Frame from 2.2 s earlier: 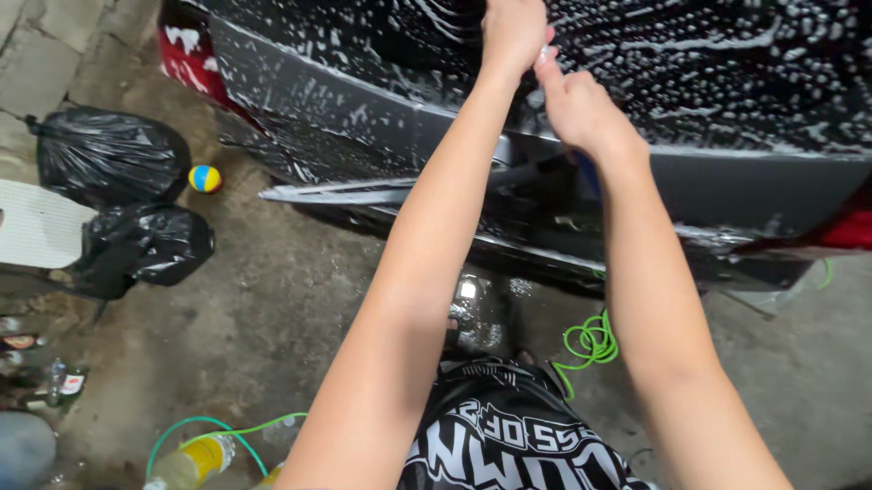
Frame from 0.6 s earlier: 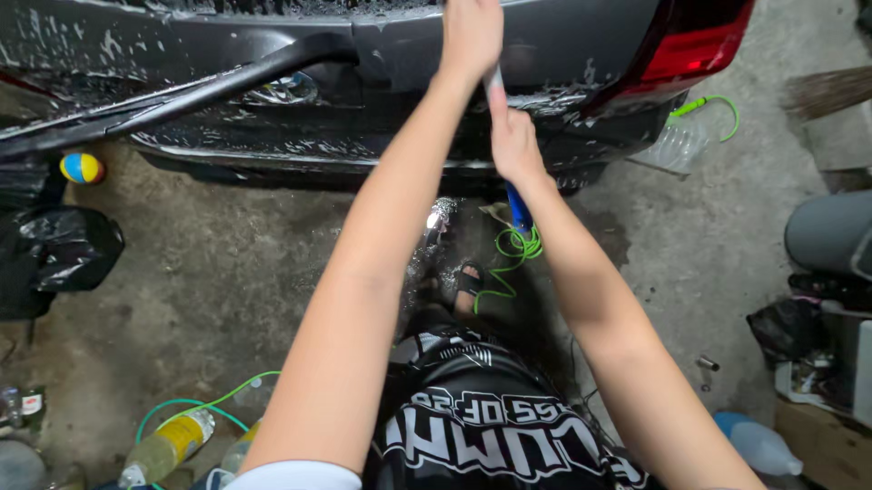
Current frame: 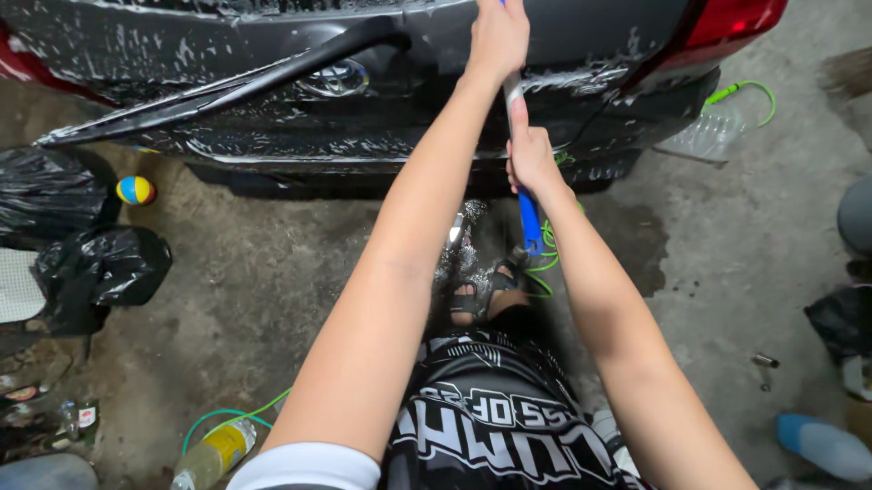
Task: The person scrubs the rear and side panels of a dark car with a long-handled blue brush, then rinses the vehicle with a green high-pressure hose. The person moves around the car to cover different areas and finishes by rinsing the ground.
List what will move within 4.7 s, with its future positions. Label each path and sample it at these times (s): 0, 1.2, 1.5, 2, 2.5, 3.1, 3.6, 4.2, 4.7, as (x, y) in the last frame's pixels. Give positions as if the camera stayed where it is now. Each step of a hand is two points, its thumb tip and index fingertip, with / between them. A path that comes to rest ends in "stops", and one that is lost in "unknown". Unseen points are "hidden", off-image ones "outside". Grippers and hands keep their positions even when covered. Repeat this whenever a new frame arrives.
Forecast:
long-handled blue wash brush: (508, 61) (557, 63) (591, 107) (599, 74) (575, 42) (641, 24) outside (669, 69) (666, 131)
left hand: outside/(496, 0) outside (601, 55)/(577, 62) (592, 3)/(558, 20) outside outside outside (680, 15)/(643, 23) (679, 95)/(646, 98)
right hand: (522, 101)/(515, 156) (583, 36)/(568, 93) (608, 130)/(599, 153) (624, 72)/(619, 121) (593, 74)/(580, 111) (655, 49)/(634, 95) (698, 23)/(685, 79) (678, 90)/(677, 130) (670, 158)/(669, 189)

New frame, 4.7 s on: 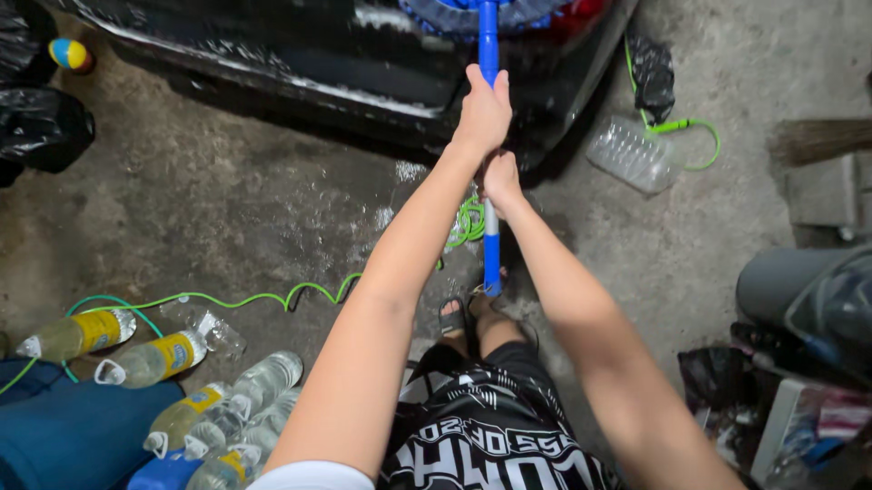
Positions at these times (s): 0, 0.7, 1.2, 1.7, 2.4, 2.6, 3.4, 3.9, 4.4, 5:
long-handled blue wash brush: (490, 109) (540, 110) (539, 94) (527, 150) (528, 142) (519, 135) (519, 166) (508, 144) (524, 172) (518, 181)
left hand: (504, 73)/(483, 70) (546, 80)/(524, 53) (547, 46)/(538, 43) unknown
right hand: (490, 139)/(482, 169) (539, 134)/(520, 158) (542, 104)/(537, 127) (528, 142)/(525, 154) (537, 126)/(523, 149) (528, 109)/(517, 134) (507, 178)/(506, 174) (502, 160)/(504, 162) (511, 186)/(512, 184) (508, 194)/(508, 192)

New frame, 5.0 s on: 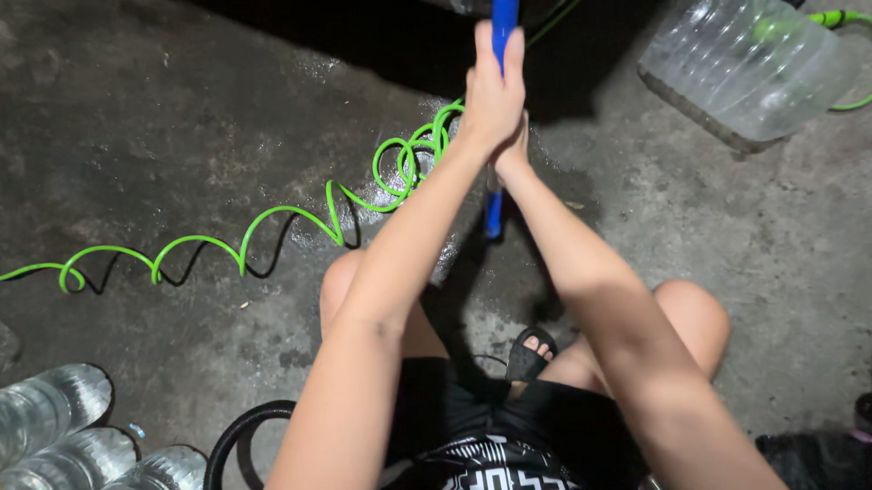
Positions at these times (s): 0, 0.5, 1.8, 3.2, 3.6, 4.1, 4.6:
long-handled blue wash brush: (503, 68) (477, 71) outside outside outside (558, 110) (571, 50)
left hand: (514, 39)/(501, 30) (484, 48)/(478, 51) outside outside/(638, 4) outside (605, 96)/(591, 110) (628, 48)/(604, 68)
right hand: (481, 106)/(483, 105) (461, 109)/(463, 105) (581, 9)/(562, 17) (554, 59)/(535, 65) outside (540, 163)/(529, 162) (538, 120)/(519, 116)

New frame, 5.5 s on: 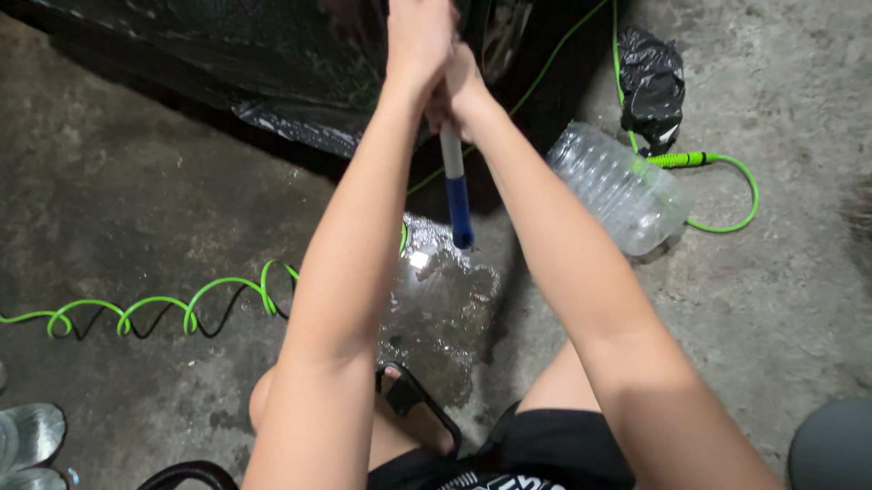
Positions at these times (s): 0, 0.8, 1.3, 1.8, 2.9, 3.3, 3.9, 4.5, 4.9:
long-handled blue wash brush: (440, 68) (443, 161) (447, 187) (474, 78) outside outside outside hidden hidden
left hand: outside/(446, 0) (448, 109)/(449, 135) (451, 178)/(456, 201) unknown
right hand: (442, 41)/(432, 79) (441, 155)/(434, 150) (443, 229)/(443, 229) (469, 29)/(451, 73) outside outside outside unknown

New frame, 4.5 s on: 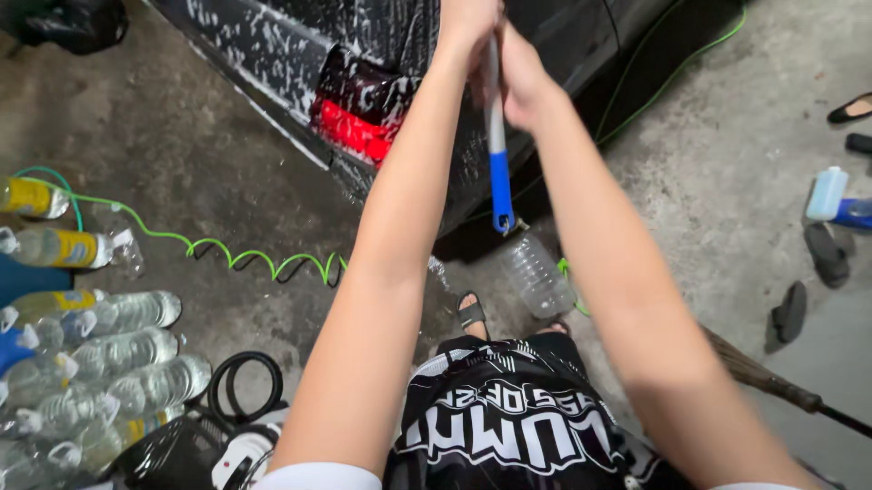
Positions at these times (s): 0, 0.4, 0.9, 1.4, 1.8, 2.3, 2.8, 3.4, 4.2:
long-handled blue wash brush: (490, 48) (507, 51) (580, 26) outside outside outside outside (614, 4) (585, 32)
left hand: outside outside/(514, 24) outside/(577, 8) outside outside outside outside outside/(616, 5) (599, 21)/(577, 29)
right hand: (499, 18)/(479, 64) (518, 95)/(512, 129) (597, 65)/(599, 108) (629, 4)/(610, 50) (618, 41)/(584, 68) outside outside (665, 59)/(631, 75) (630, 89)/(605, 96)

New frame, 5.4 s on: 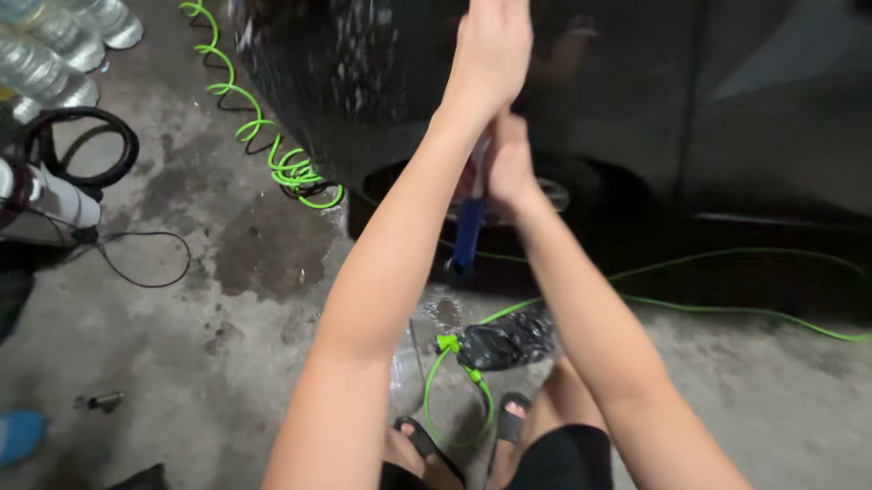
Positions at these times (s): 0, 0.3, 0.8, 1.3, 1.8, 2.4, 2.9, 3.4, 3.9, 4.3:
long-handled blue wash brush: (490, 88) (457, 167) (428, 137) (405, 193) (427, 162) (439, 189) (388, 230) (456, 193) (413, 199) (527, 189)
left hand: (518, 10)/outside (461, 110)/(458, 97) (420, 91)/(422, 75) (404, 194)/(407, 185) (425, 151)/(417, 133) (434, 193)/(435, 183) (376, 227)/(398, 226) (447, 198)/(446, 190) (411, 202)/(427, 202) (525, 203)/(518, 195)
right hand: (499, 110)/(466, 143) (463, 175)/(447, 212) (432, 112)/(424, 159) (419, 238)/(416, 264) (409, 217)/(413, 217) (425, 238)/(427, 238) (406, 259)/(417, 274) (460, 230)/(452, 233) (445, 240)/(448, 256) (484, 237)/(483, 225)

